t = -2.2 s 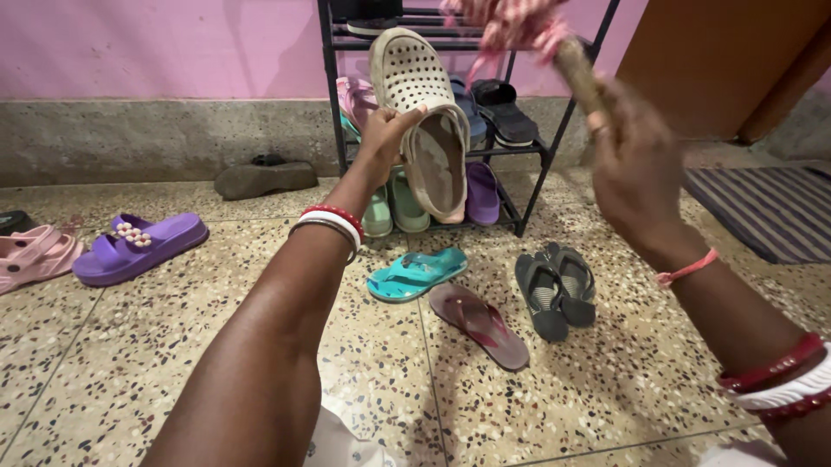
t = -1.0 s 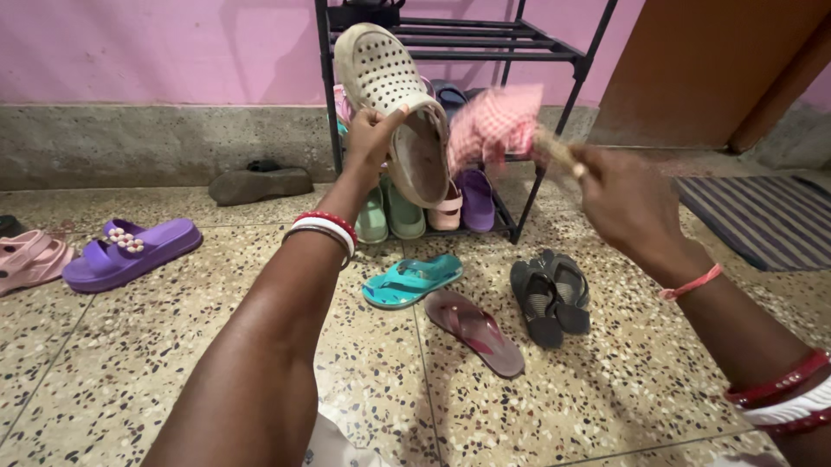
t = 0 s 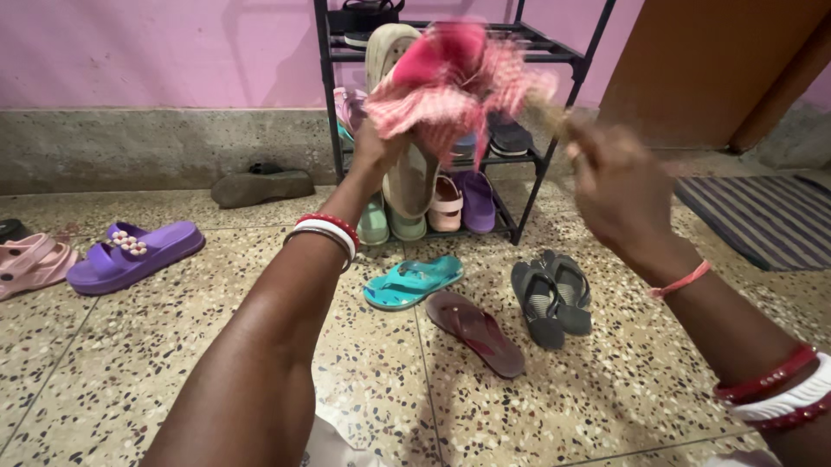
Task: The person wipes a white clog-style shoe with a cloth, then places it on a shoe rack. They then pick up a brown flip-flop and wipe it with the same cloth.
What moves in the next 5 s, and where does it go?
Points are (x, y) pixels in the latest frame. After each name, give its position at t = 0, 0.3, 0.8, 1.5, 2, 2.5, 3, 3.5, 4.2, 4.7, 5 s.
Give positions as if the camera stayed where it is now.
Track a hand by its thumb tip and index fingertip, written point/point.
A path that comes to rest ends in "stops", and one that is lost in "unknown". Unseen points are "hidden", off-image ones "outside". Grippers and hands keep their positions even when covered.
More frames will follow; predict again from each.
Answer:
white clog shoe: (404, 130) (397, 112) (409, 124) (413, 129) (419, 134) (409, 129) (420, 128) (429, 138) (407, 141) (409, 154) (422, 171)
red checkered cloth duster on a stick: (461, 88) (506, 239) (463, 134) (476, 131) (532, 84) (529, 139) (511, 201) (493, 38) (469, 111) (512, 127) (473, 158)
left hand: (407, 130)/(403, 123) (411, 123)/(391, 129) (414, 126)/(410, 125) (418, 134)/(412, 142) (426, 143)/(416, 147) (423, 134)/(410, 140) (431, 154)/(418, 145) (433, 138)/(433, 130) (426, 134)/(409, 125) (421, 145)/(406, 138) (436, 151)/(429, 149)
right hand: (578, 150)/(566, 134) (580, 210)/(560, 206) (579, 188)/(556, 175) (579, 187)/(556, 175) (612, 126)/(613, 87) (593, 153)/(584, 132) (575, 206)/(568, 200) (574, 128)/(567, 102) (578, 164)/(563, 143) (595, 158)/(584, 131) (568, 196)/(554, 189)

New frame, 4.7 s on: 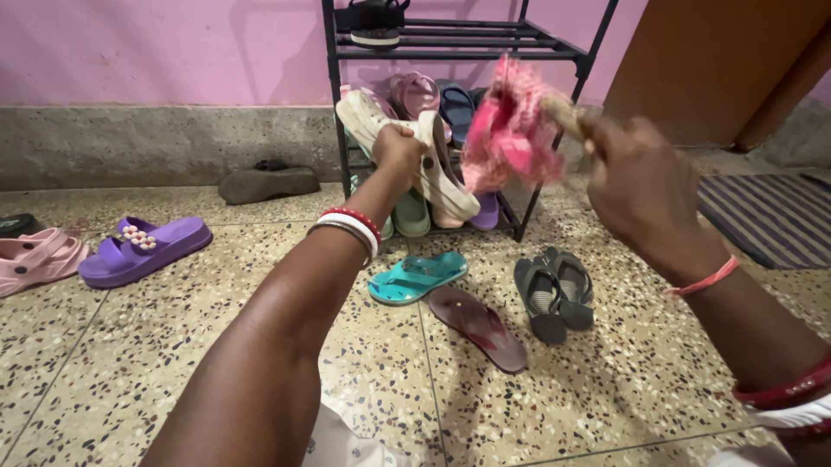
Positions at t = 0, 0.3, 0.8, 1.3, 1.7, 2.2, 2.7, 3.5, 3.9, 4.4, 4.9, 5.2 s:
white clog shoe: (415, 153) (428, 170) (431, 180) (422, 174) (430, 202) (436, 186) (437, 170) (434, 152) (444, 165) (441, 132) (429, 116) (406, 116)
red checkered cloth duster on a stick: (517, 127) (478, 157) (511, 119) (535, 230) (466, 139) (498, 97) (515, 250) (510, 223) (488, 92) (512, 122) (492, 126) (475, 52)
left hand: (427, 145)/(413, 138) (442, 150)/(435, 149) (407, 154)/(407, 159) (365, 143)/(381, 158) (405, 162)/(396, 166) (406, 165)/(403, 164) (420, 171)/(423, 160) (442, 163)/(436, 154) (452, 172)/(452, 159) (444, 166)/(443, 143) (451, 162)/(447, 136) (439, 129)/(433, 115)
right hand: (597, 157)/(587, 131) (571, 195)/(557, 188) (588, 151)/(579, 130) (591, 208)/(572, 198) (562, 188)/(547, 173) (581, 155)/(571, 122) (580, 220)/(566, 218) (576, 215)/(565, 211) (579, 152)/(575, 118) (582, 169)/(569, 155) (578, 188)/(557, 170) (579, 120)/(569, 88)

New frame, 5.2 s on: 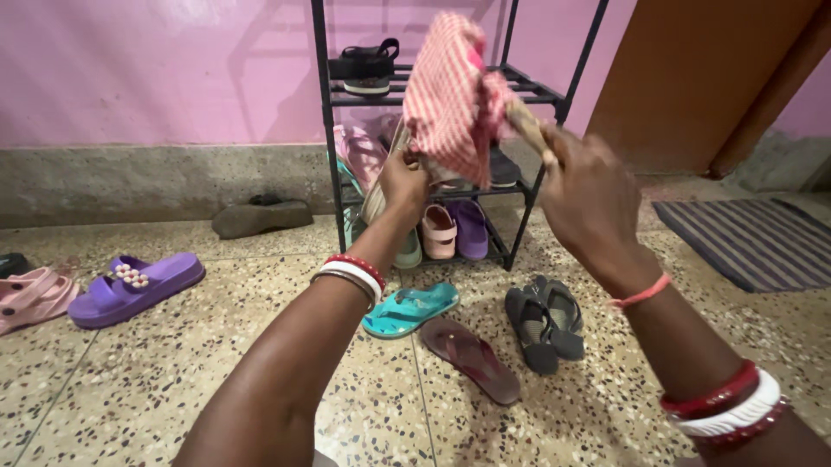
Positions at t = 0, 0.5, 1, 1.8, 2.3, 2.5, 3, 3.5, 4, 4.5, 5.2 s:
white clog shoe: (395, 156) (411, 124) (430, 199) (416, 169) (440, 204) (431, 230) (418, 237) (417, 234) (410, 247) (411, 238) (387, 256)
red checkered cloth duster on a stick: (457, 101) (477, 196) (463, 129) (463, 172) (479, 223) (458, 192) (455, 325) (452, 287) (455, 225) (467, 269) (449, 249)
left hand: (427, 167)/(421, 154) (428, 163)/(420, 144) (426, 165)/(426, 151) (428, 177)/(420, 161) (449, 217)/(436, 202) (441, 237)/(429, 224) (423, 245)/(415, 233) (422, 253)/(417, 239) (423, 270)/(420, 261) (408, 270)/(412, 261) (403, 274)/(406, 267)
right hand: (557, 163)/(546, 132) (531, 225)/(519, 211) (561, 180)/(550, 152) (514, 167)/(504, 155) (538, 238)/(529, 218) (508, 211)/(500, 189) (500, 302)/(499, 296) (508, 321)/(498, 308) (511, 261)/(506, 237) (508, 292)/(509, 285) (506, 291)/(511, 290)

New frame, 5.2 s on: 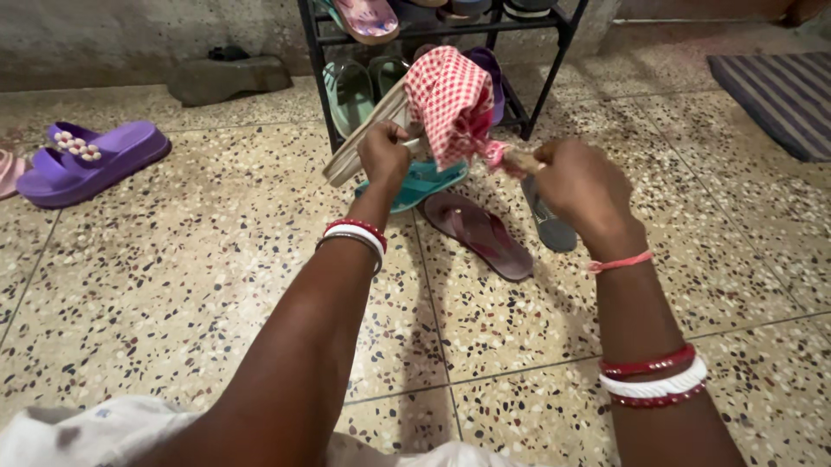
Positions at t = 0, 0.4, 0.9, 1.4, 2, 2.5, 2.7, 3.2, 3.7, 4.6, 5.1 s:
white clog shoe: (378, 125) (383, 126) (388, 107) (392, 97) (396, 107) (401, 118) (400, 109) (400, 111) (398, 112) (413, 120) (435, 134)
red checkered cloth duster on a stick: (456, 109) (459, 50) (464, 145) (473, 168) (447, 84) (451, 77) (441, 109) (481, 81) (482, 180) (483, 178) (485, 200)
left hand: (397, 147)/(401, 138) (393, 151)/(398, 142) (396, 144)/(393, 134) (401, 141)/(395, 128) (420, 147)/(407, 132) (413, 122)/(400, 124) (397, 121)/(399, 117) (410, 127)/(395, 124) (407, 124)/(389, 123) (425, 125)/(407, 124) (441, 131)/(426, 133)
right hand: (528, 163)/(533, 162) (550, 121)/(548, 87) (539, 167)/(527, 148) (519, 193)/(514, 183) (523, 162)/(512, 147) (548, 126)/(541, 96) (525, 148)/(516, 126) (549, 118)/(544, 93) (534, 166)/(528, 157) (530, 187)/(526, 174) (516, 227)/(507, 207)

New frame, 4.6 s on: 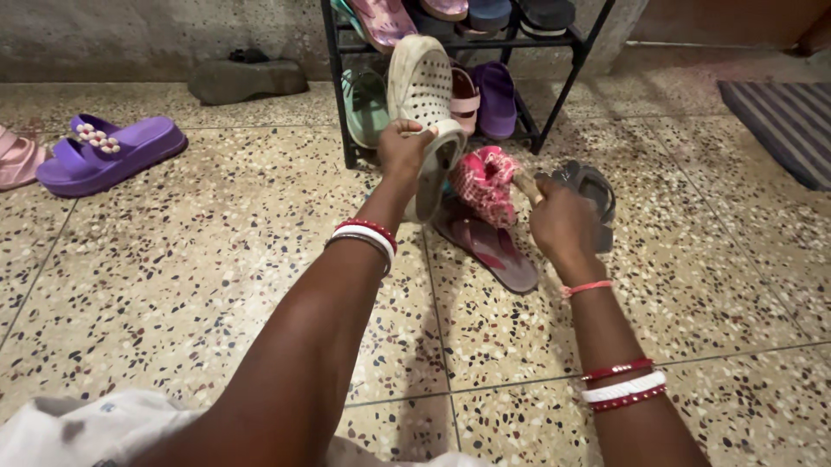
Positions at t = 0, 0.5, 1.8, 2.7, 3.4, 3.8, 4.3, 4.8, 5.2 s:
white clog shoe: (426, 123) (447, 138) (485, 106) outside outside outside outside outside outside
red checkered cloth duster on a stick: (492, 184) (493, 207) hidden (505, 213) stops
left hand: (437, 129)/(419, 127) (453, 135)/(438, 137) (492, 112)/(483, 96) outside outside outside outside outside outside
right hand: (541, 196)/(537, 182) (523, 235)/(515, 214) (464, 193)/(493, 137) (480, 114)/(520, 57) outside outside outside outside outside

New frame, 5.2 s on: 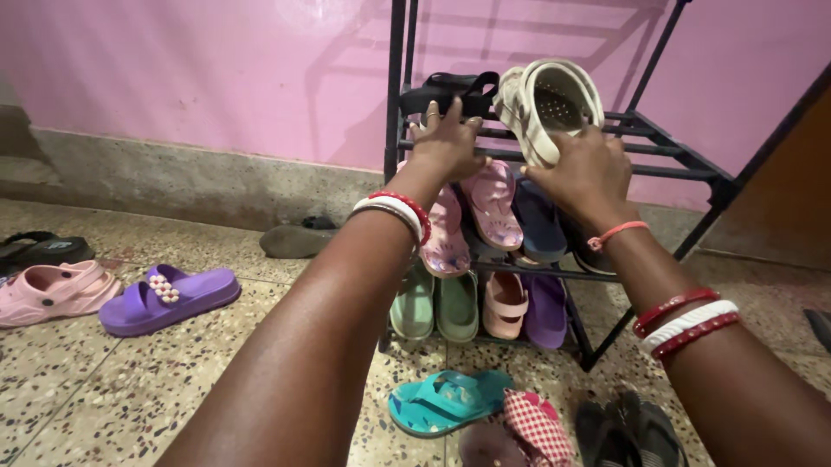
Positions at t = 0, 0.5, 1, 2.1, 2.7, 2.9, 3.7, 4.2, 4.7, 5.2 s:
white clog shoe: (548, 110) (535, 102) (532, 105) (524, 150) hidden hidden hidden hidden hidden hidden
brown flip-flop: (493, 448) (493, 448) (493, 448) (493, 448) (493, 448) (493, 448) (493, 448) outside outside outside
left hand: (487, 165)/(479, 119) (477, 134)/(465, 122) (477, 141)/(466, 140) (479, 235)/(487, 183) (467, 348)/(474, 290) (460, 383)/(461, 332) (463, 464)/(467, 427) outside/(466, 442) outside/(471, 457) outside
right hand: (525, 174)/(551, 145) (517, 154)/(570, 121) (514, 152)/(554, 131) (501, 249)/(560, 182) (480, 351)/(526, 288) (475, 385)/(512, 322) outside/(495, 466) outside (492, 458)/(502, 428) outside

